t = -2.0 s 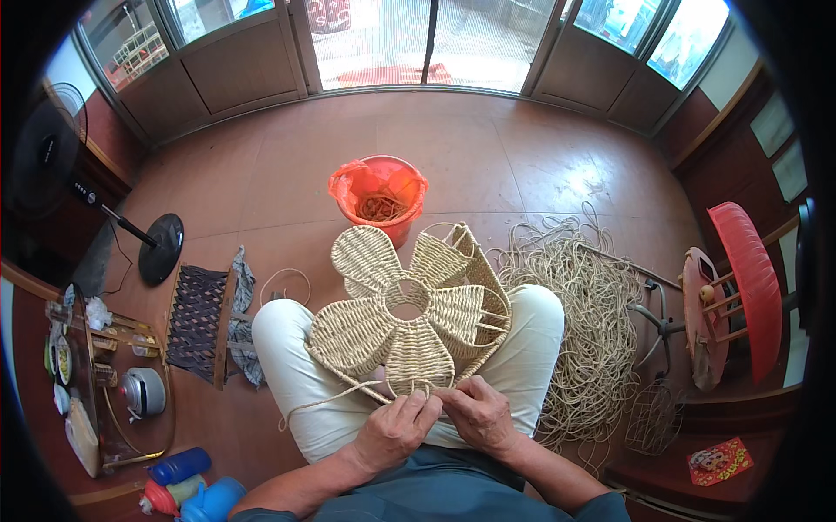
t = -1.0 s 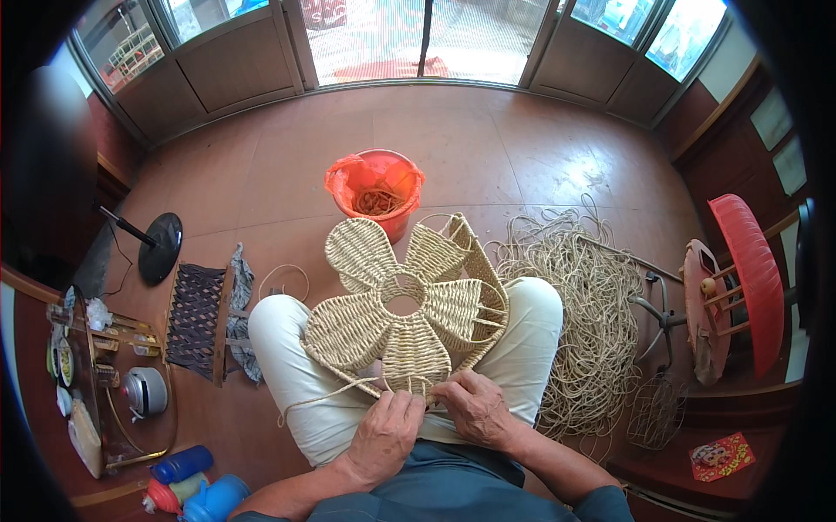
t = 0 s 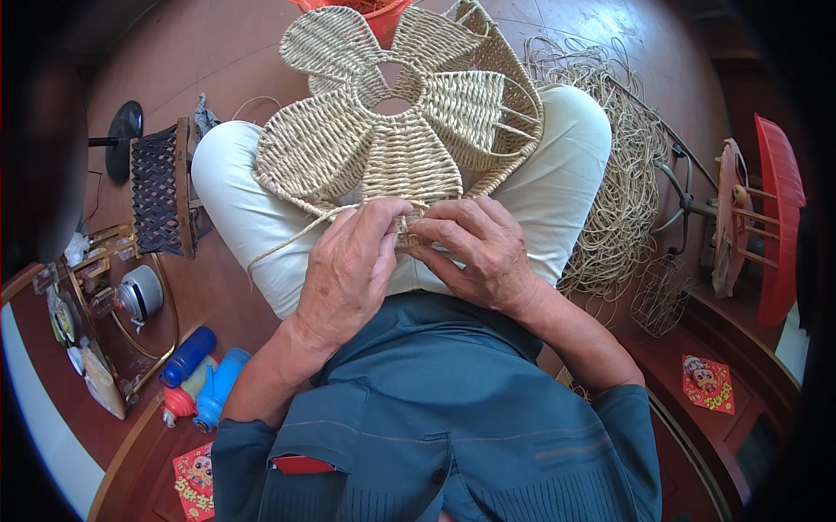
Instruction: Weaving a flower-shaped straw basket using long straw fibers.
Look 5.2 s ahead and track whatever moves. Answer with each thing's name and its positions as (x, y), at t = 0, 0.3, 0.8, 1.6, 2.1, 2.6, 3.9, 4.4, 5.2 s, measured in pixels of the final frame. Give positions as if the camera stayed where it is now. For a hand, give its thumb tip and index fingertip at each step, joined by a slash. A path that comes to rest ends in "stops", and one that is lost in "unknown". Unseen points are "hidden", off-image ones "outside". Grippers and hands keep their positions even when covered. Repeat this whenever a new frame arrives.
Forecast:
long straw weaving strand: (303, 232) (301, 231) (296, 235) (329, 219) (344, 239) (377, 238) (368, 265) (361, 264) (359, 261)
left hand: (388, 236)/(407, 204) (387, 238)/(403, 211) (386, 227)/(406, 181) (327, 226)/(312, 202) (319, 250)/(305, 264) (346, 186)/(354, 212) (317, 217)/(319, 249) (306, 220)/(307, 251) (303, 219)/(301, 255)
right hand: (425, 244)/(421, 227) (422, 245)/(418, 231) (431, 248)/(410, 233) (419, 246)/(409, 231) (414, 247)/(410, 233) (416, 247)/(412, 238) (405, 261)/(404, 215) (423, 258)/(431, 208) (443, 236)/(451, 223)

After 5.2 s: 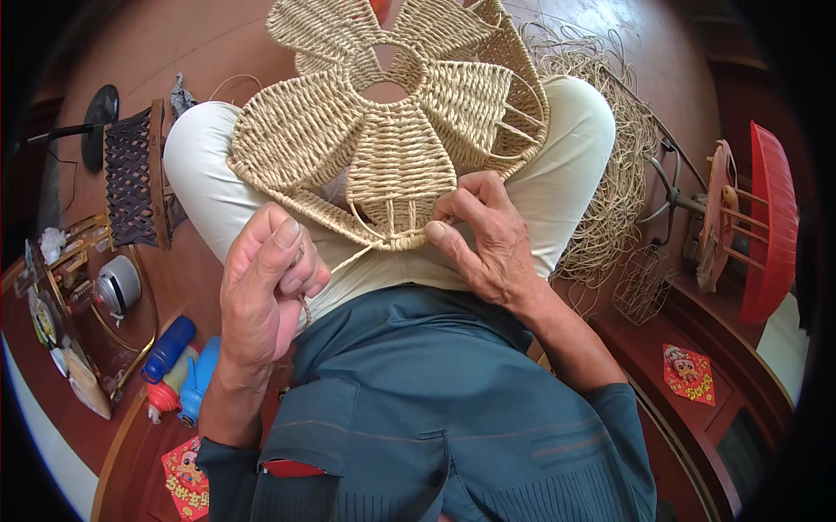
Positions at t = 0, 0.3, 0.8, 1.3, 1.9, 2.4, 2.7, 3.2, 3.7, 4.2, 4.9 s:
long straw weaving strand: (349, 261) (348, 263) (349, 264) (351, 270) (377, 250) (305, 185) (287, 159) (275, 170) (283, 212) (367, 260) (310, 275)
left hand: (286, 216)/(285, 254) (284, 225)/(282, 260) (283, 232)/(282, 265) (292, 252)/(296, 285) (313, 174)/(325, 216) (246, 148)/(247, 162) (310, 217)/(301, 201) (363, 209)/(331, 145) (354, 214)/(333, 141) (365, 280)/(350, 222) (238, 279)/(244, 236)
right hand: (435, 230)/(444, 216) (444, 221)/(444, 209) (429, 221)/(442, 196) (398, 246)/(400, 218) (391, 236)/(403, 228) (394, 224)/(397, 222) (393, 225)/(395, 223) (389, 239)/(394, 229) (394, 241)/(394, 225) (376, 248)/(392, 218) (388, 230)/(401, 233)

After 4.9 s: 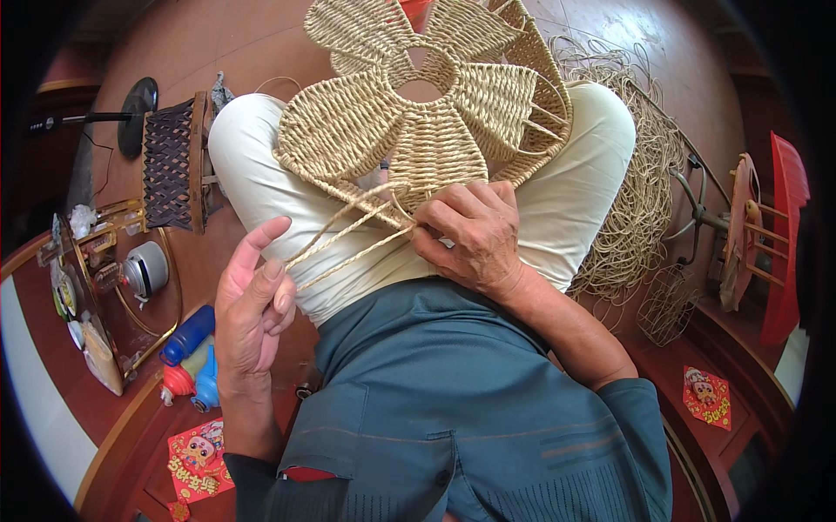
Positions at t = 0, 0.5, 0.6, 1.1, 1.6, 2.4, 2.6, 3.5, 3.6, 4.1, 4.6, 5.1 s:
long straw weaving strand: (342, 261) (256, 247) (248, 248) (303, 145) (304, 143) (312, 141) (314, 151) (506, 195) (518, 189) (609, 198) (565, 195) (571, 167)
left hand: (273, 256)/(282, 220) (98, 267)/(103, 248) (88, 283)/(93, 270) (273, 230)/(274, 211) (419, 219)/(427, 207) (437, 239)/(442, 208) (433, 238)/(438, 213) (467, 228)/(476, 202) (467, 225)/(476, 204) (482, 212)/(478, 206) (475, 206)/(470, 202) (468, 220)/(491, 197)
right hand: (420, 225)/(432, 228) (421, 219)/(435, 221) (423, 214)/(438, 217) (433, 198)/(448, 196) (451, 194)/(459, 187) (465, 201)/(458, 167) (458, 207)/(445, 153) (550, 208)/(564, 197) (576, 200)/(591, 195) (743, 192)/(743, 195) (620, 192)/(622, 169) (513, 214)/(508, 177)

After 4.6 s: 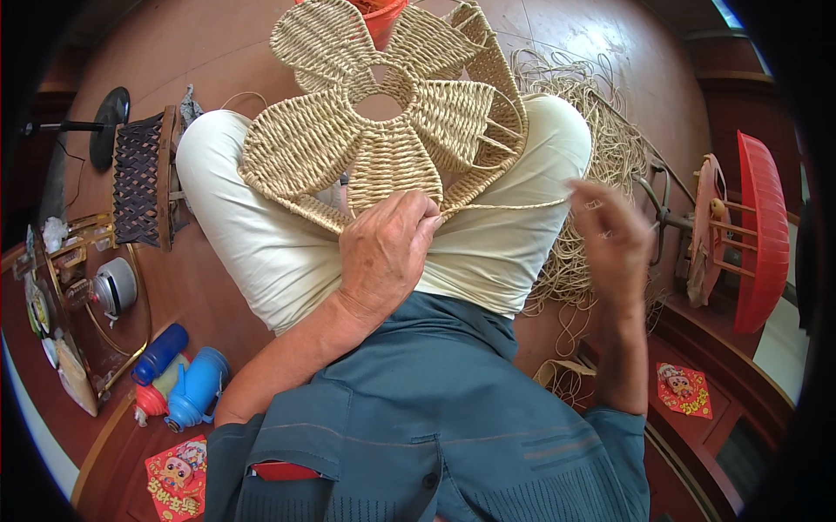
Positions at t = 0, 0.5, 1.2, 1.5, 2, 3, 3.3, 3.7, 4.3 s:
long straw weaving strand: (522, 206) (528, 179) (536, 179) (535, 180) (535, 184) (540, 195) (536, 174) (520, 176) (518, 179)
left hand: (433, 220)/(428, 216) (427, 234)/(448, 211) (422, 215)/(436, 175) (421, 220)/(445, 168) (422, 221)/(450, 162) (428, 216)/(456, 160) (413, 231)/(423, 203) (378, 241)/(388, 228) (366, 250)/(377, 240)
right hand: (578, 201)/(580, 179) (471, 226)/(465, 191) (463, 222)/(448, 133) (463, 222)/(448, 133) (461, 221)/(448, 132) (459, 222)/(448, 133) (455, 224)/(446, 140) (449, 228)/(439, 154) (440, 231)/(434, 176)

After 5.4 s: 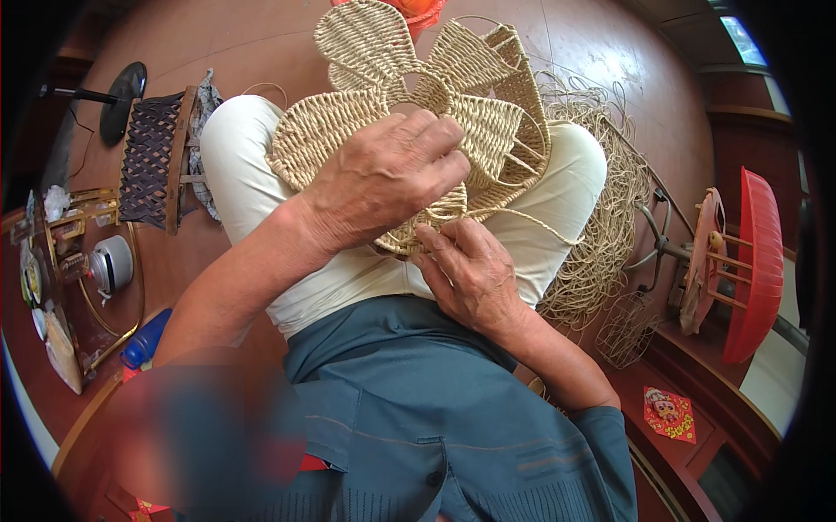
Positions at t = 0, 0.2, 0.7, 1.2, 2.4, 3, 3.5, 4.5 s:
long straw weaving strand: (522, 215) (525, 214) (520, 213) (515, 212) (519, 217) (519, 218) (518, 214) (231, 242)
left hand: (435, 164)/(448, 155) (428, 165)/(438, 156) (463, 194)/(478, 176) (395, 231)/(397, 170) (400, 233)/(400, 167) (401, 230)/(401, 163) (398, 238)/(390, 203) (98, 231)/(102, 232)
right hand: (423, 258)/(422, 228) (424, 259)/(424, 228) (420, 263)/(422, 233) (418, 263)/(425, 238) (426, 262)/(420, 230) (419, 252)/(415, 232) (418, 254)/(418, 236) (389, 241)/(394, 241)

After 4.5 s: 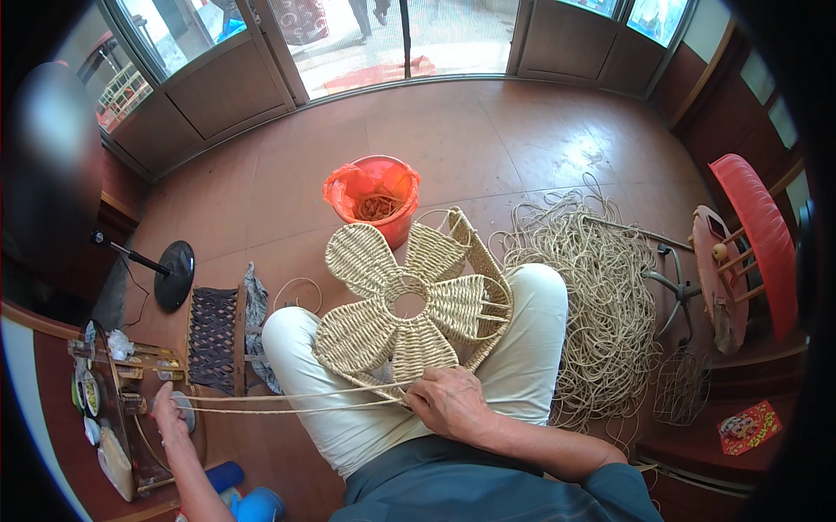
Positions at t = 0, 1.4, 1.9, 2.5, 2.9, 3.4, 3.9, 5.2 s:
long straw weaving strand: (287, 410) (253, 398) (384, 393) (333, 384) (295, 404) (259, 377) (326, 384) (329, 390)
left hand: (164, 384)/(168, 386) (397, 400)/(408, 395) (387, 399)/(392, 385) (378, 413)/(367, 423) (165, 386)/(171, 404) (91, 319)/(96, 316) (387, 401)/(396, 364) (412, 405)/(407, 349)
right hand: (409, 397)/(414, 397) (416, 392)/(419, 385) (416, 388)/(421, 385) (424, 390)/(420, 384) (413, 389)/(414, 384) (408, 390)/(412, 381) (409, 386)/(415, 380) (423, 388)/(426, 380)

